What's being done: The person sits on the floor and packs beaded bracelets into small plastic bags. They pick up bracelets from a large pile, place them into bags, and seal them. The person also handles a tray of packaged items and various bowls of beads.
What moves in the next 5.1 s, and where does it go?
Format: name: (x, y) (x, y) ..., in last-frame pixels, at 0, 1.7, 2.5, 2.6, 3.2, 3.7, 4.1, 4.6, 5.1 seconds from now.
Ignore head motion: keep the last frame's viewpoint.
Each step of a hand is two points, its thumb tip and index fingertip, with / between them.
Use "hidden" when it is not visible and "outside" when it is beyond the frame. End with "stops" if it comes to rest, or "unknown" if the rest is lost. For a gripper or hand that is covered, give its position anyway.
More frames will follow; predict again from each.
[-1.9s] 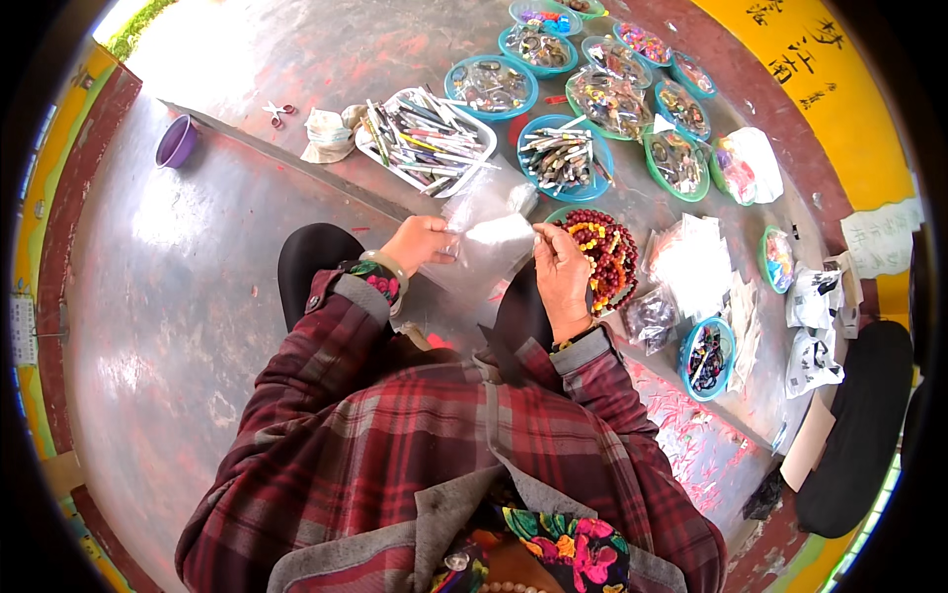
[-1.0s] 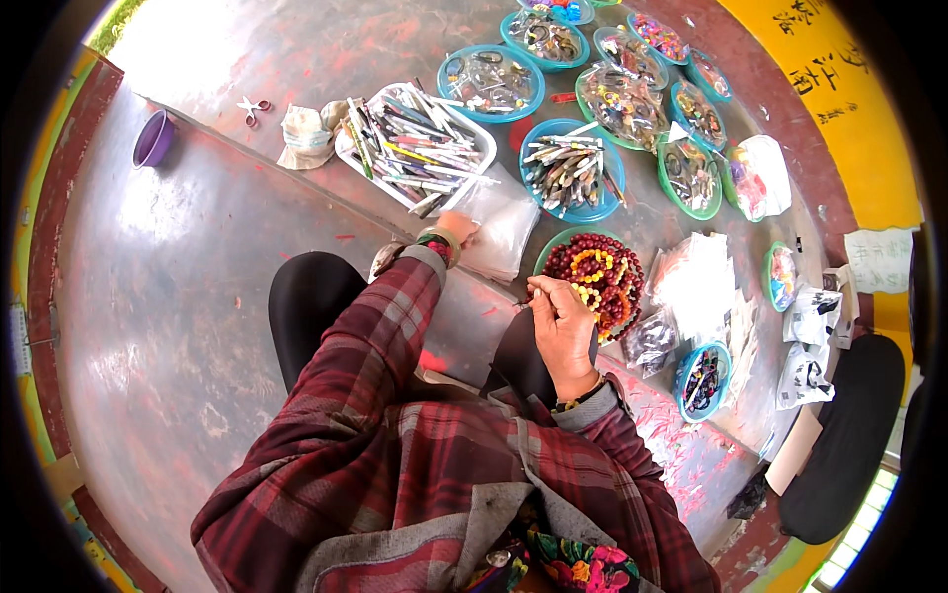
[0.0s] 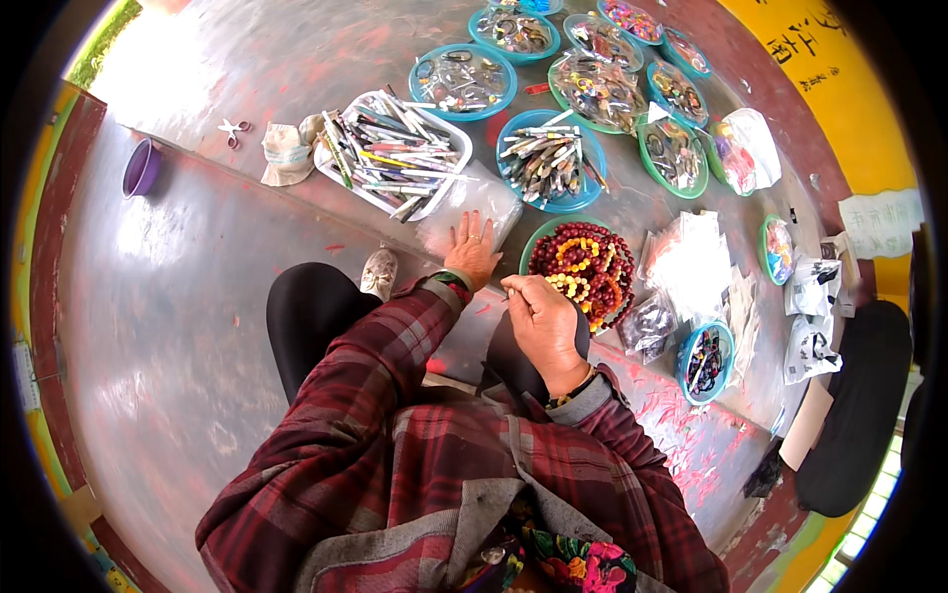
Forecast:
clear plastic zip bag: (647, 323) (639, 313) (648, 321) (653, 327) (595, 266) (592, 261) (599, 265) (607, 272) (623, 290)
left hand: (499, 253)/(488, 219) (445, 228)/(440, 219) (464, 246)/(464, 239) (468, 250)/(467, 247) (474, 254)/(466, 253) (472, 254)/(468, 251) (475, 256)/(471, 252) stops
right hand: (517, 292)/(511, 281) (627, 325)/(632, 327) (658, 326)/(655, 322) (667, 327)/(665, 322) (629, 255)/(625, 246) (624, 290)/(623, 291) (639, 285)/(638, 287) (650, 287)/(652, 287) (665, 291)/(666, 293)

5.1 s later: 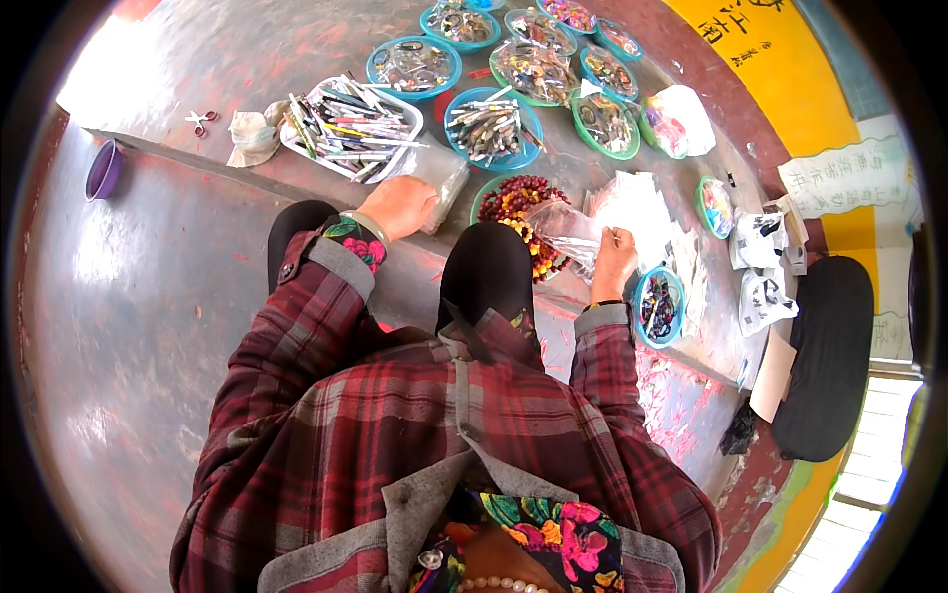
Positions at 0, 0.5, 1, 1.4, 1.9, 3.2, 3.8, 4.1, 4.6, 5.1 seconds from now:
clear plastic zip bag: (566, 231) (582, 237) (575, 224) (574, 209) (535, 188) (440, 177) (432, 177) (435, 178) (440, 181) (443, 181)
dark red beaded bracelet: hidden hidden hidden hidden hidden (563, 265) (558, 251) (546, 247) hidden hidden
left hand: (434, 201)/(427, 201) (433, 204)/(427, 205) (433, 206)/(427, 206) (432, 206)/(427, 207) (446, 172)/(450, 191) (407, 161)/(412, 161) (407, 160)/(412, 160) (409, 162)/(414, 161) (411, 165)/(415, 168) (415, 170)/(418, 173)
right hand: (606, 229)/(607, 232) (614, 229)/(615, 232) (599, 198)/(598, 200) (605, 178)/(604, 181) (595, 165)/(591, 164) (574, 272)/(574, 277) (570, 244)/(568, 245) (554, 246)/(556, 243) (595, 284)/(604, 292) (586, 288)/(592, 294)

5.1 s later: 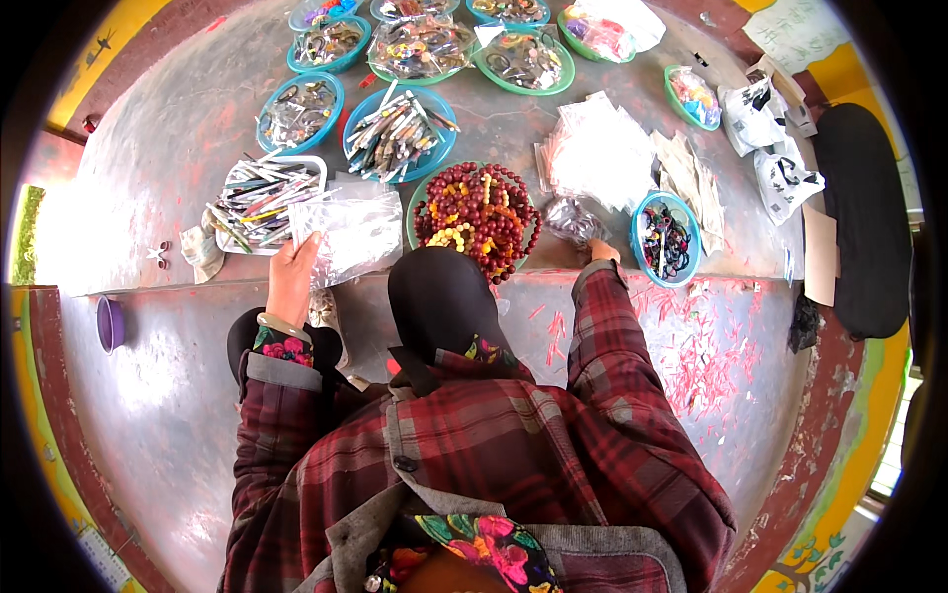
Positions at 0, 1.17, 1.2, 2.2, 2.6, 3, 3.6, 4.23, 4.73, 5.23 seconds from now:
clear plastic zip bag: (350, 231) (355, 234) (355, 234) (356, 229) (356, 226) (354, 226) (355, 226) (354, 229) (357, 224) (311, 208)
clear plastic zip bag: (573, 222) (541, 184) (541, 178) (477, 196) (466, 185) (480, 178) (473, 188) (457, 197) (459, 203) (373, 244)
left hand: (315, 238)/(323, 237) (323, 236)/(331, 240) (323, 236)/(331, 242) (326, 230)/(332, 237) (327, 224)/(330, 239) (328, 224)/(332, 240) (330, 225)/(333, 235) (331, 224)/(331, 237) (330, 222)/(337, 228) (303, 225)/(322, 209)
right hand: (583, 240)/(594, 242) (587, 191)/(585, 181) (583, 186)/(582, 176) (478, 187)/(481, 187) (474, 169)/(480, 171) (486, 159)/(490, 155) (492, 168)/(486, 163) (488, 175)/(482, 169) (509, 171)/(507, 157) (409, 175)/(409, 166)

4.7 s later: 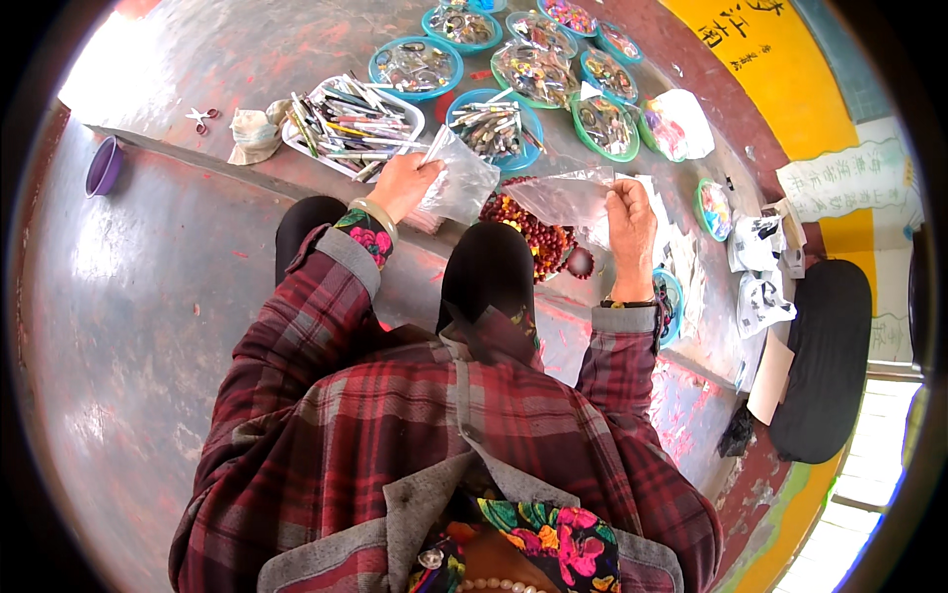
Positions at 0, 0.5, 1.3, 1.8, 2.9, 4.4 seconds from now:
clear plastic zip bag: (458, 178) (443, 141) (466, 171) (445, 162) (447, 169) (429, 174)
clear plastic zip bag: (564, 200) (498, 194) (475, 168) (455, 156) (453, 164) (435, 170)
dark red beaded bracelet: (579, 262) (579, 262) (579, 262) (579, 262) (562, 222) hidden
left hand: (440, 163)/(434, 173) (430, 149)/(448, 147) (430, 152)/(443, 146) (401, 142)/(418, 138) (406, 148)/(418, 144) (384, 155)/(397, 149)
right hand: (608, 196)/(609, 187) (563, 160)/(567, 154) (540, 181)/(547, 173) (589, 285)/(590, 283) (571, 224)/(575, 224) (498, 292)/(497, 279)

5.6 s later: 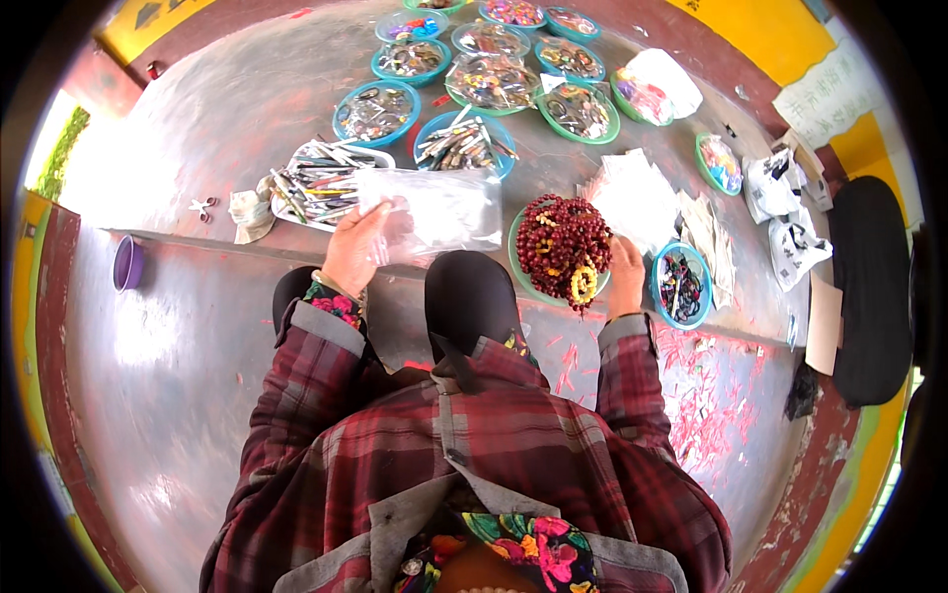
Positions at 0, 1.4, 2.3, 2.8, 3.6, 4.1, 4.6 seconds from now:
clear plastic zip bag: (430, 213) (368, 342) (373, 354) (377, 323) (410, 255) (414, 226) (415, 220)
clear plastic zip bag: (434, 209) (362, 347) (368, 354) (373, 322) (409, 253) (412, 222) (413, 217)
left hand: (379, 211)/(394, 200) (319, 349)/(333, 331) (307, 374)/(323, 358) (329, 340)/(344, 329) (375, 280)/(378, 276) (397, 251)/(399, 248) (395, 235)/(396, 232)
right hand: (615, 245)/(617, 238) (459, 292)/(463, 287) (445, 304)/(442, 300) (431, 288)/(429, 296) (500, 237)/(495, 244) (475, 259)/(478, 261) (469, 264)/(471, 265)

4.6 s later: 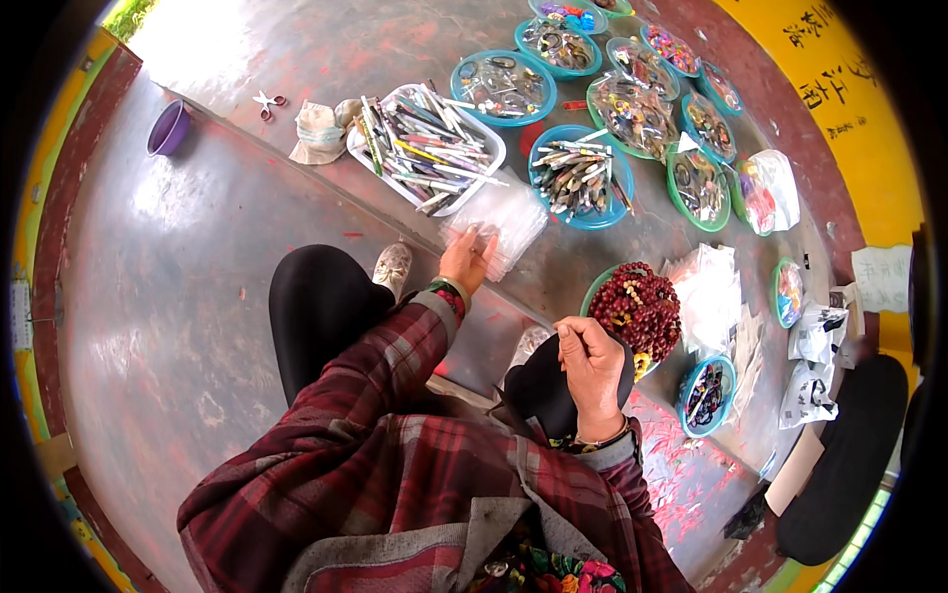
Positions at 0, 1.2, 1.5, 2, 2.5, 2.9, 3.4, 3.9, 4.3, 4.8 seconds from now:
clear plastic zip bag: hidden hidden hidden hidden hidden (715, 303) (715, 308) (679, 308) (504, 386) (544, 385)
left hand: (470, 231)/(472, 227) (378, 171)/(390, 154) (305, 197)/(325, 200) (320, 219)/(328, 239) (364, 224)/(370, 239) (371, 228)/(380, 228) (405, 236)/(408, 251) (489, 299)/(497, 261) (526, 395)/(548, 362) (514, 369)/(524, 356)
right hand: (559, 329)/(559, 329) (650, 382)/(641, 382) (654, 426)/(648, 424) (671, 382)/(667, 384) (696, 360)/(717, 359) (697, 326)/(724, 310) (723, 330)/(722, 331) (692, 329)/(693, 318) (555, 385)/(544, 373) (590, 383)/(593, 370)

